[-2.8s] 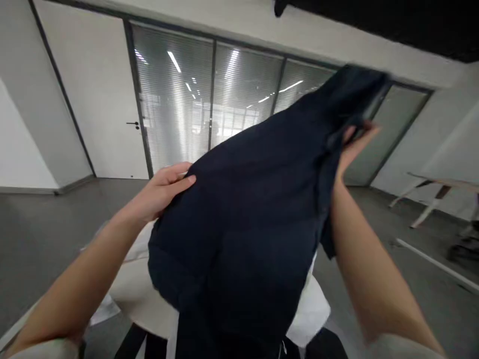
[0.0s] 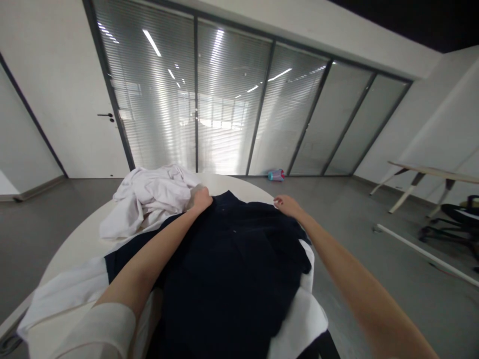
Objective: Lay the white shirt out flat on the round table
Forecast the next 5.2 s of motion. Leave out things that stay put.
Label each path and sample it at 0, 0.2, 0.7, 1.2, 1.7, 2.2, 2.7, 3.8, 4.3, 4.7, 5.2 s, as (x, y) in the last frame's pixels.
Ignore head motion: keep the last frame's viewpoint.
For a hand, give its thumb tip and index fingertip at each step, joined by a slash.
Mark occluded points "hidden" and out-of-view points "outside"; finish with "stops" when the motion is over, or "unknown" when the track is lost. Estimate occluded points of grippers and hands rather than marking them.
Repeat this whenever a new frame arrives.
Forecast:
navy short-sleeved shirt: (228, 274) (228, 271) (228, 271) (221, 278) (216, 294) (226, 313) (220, 326) outside hidden outside outside
left hand: (210, 198)/(209, 193) (208, 196)/(204, 194) (209, 194)/(210, 188) (162, 232)/(156, 230) (131, 251)/(125, 250) outside outside outside/(144, 293) unknown
right hand: (276, 205)/(274, 203) (254, 210)/(255, 207) (257, 208)/(258, 205) (234, 224)/(232, 220) (250, 232)/(253, 237) (301, 282)/(304, 280) (276, 346)/(266, 317) (280, 281)/(252, 276) (371, 330)/(352, 317) (353, 336)/(341, 349) (321, 267)/(315, 261)

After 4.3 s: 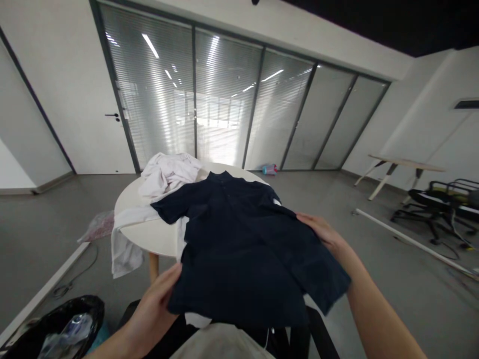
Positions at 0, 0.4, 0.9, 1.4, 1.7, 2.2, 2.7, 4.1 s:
navy short-sleeved shirt: (243, 249) (232, 238) (229, 236) (227, 223) (228, 212) stops
white button-up shirt: (166, 177) (166, 177) (166, 177) (166, 177) (166, 177) (180, 171) (211, 193) (208, 199)
left hand: (186, 269)/(199, 270) (199, 284)/(204, 284) (203, 230)/(198, 242) (208, 210)/(209, 199) (199, 190)/(203, 186) (176, 148)/(176, 149) (219, 201)/(230, 195) (171, 173)/(168, 173)
right hand: (295, 219)/(290, 219) (295, 236)/(290, 246) (282, 206)/(280, 206) (244, 197)/(248, 191) (244, 198)/(248, 192) (245, 198)/(248, 193) (251, 192)/(248, 192) (263, 177)/(264, 176)

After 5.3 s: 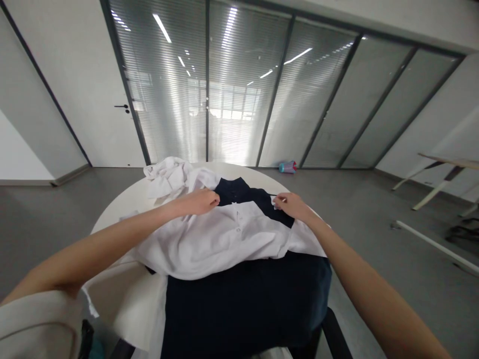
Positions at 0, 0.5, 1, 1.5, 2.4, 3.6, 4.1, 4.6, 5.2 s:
white button-up shirt: (221, 237) (223, 235) (218, 229) (222, 230) (224, 231) (229, 207) (225, 208) (231, 231) (232, 226)
left hand: (219, 203)/(218, 210) (214, 210)/(213, 206) (217, 189)/(215, 179) (223, 197)/(221, 185) (241, 188)/(246, 188) (268, 191)/(268, 190) (293, 223)/(291, 225) (268, 193)/(269, 194) (266, 197)/(268, 193)
right hand: (276, 202)/(274, 204) (257, 199)/(259, 199) (246, 187)/(249, 185) (285, 202)/(286, 199) (331, 202)/(328, 201) (401, 236)/(397, 238) (412, 217)/(409, 213) (397, 210)/(397, 207) unknown

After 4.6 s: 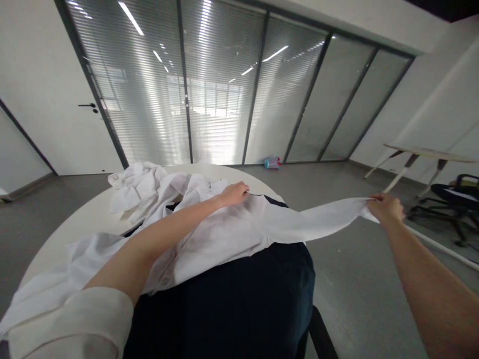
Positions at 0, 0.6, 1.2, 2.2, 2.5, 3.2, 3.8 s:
white button-up shirt: (213, 237) (211, 235) (201, 228) (201, 247) (196, 282) outside (221, 327)
left hand: (248, 195)/(250, 196) (246, 200)/(248, 195) (132, 292)/(165, 277) (89, 297)/(123, 269) (25, 358)/(81, 323) outside (176, 358)/(192, 303)

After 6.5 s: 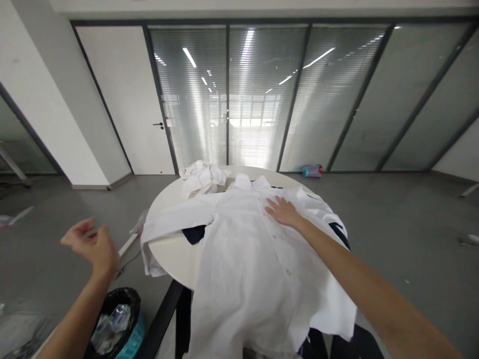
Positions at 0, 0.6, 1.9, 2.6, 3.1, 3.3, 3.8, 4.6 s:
white button-up shirt: (254, 264) (259, 256) (230, 269) stops
white long-sleeved shirt: (204, 178) (204, 178) (254, 194) (253, 193) (250, 217) (249, 220) (260, 223) (258, 227)
left hand: (108, 227)/(94, 218) (247, 212)/(247, 202) (255, 201)/(259, 198) (206, 161)/(202, 159) (218, 179)/(221, 170) (244, 194)/(249, 180) (217, 185)/(220, 185) (163, 179)/(158, 173)

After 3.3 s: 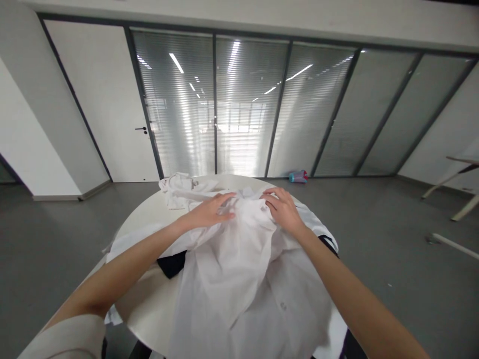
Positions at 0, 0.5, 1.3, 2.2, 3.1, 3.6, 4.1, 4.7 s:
white long-sleeved shirt: (236, 249) (248, 257) (246, 263) (252, 271) (251, 264) (246, 260) (267, 267) (270, 273)
left hand: (231, 214)/(237, 197) (199, 205)/(203, 204) (131, 200)/(127, 191) (227, 194)/(234, 197) (171, 227)/(170, 227) (205, 166)/(226, 180) (205, 216)/(209, 215) (218, 207)/(216, 204)
right hand: (267, 202)/(259, 202) (323, 208)/(326, 204) (364, 237)/(364, 232) (220, 229)/(221, 188) (284, 162)/(282, 166) (234, 194)/(231, 182) (363, 203)/(370, 204) (271, 224)/(269, 220)

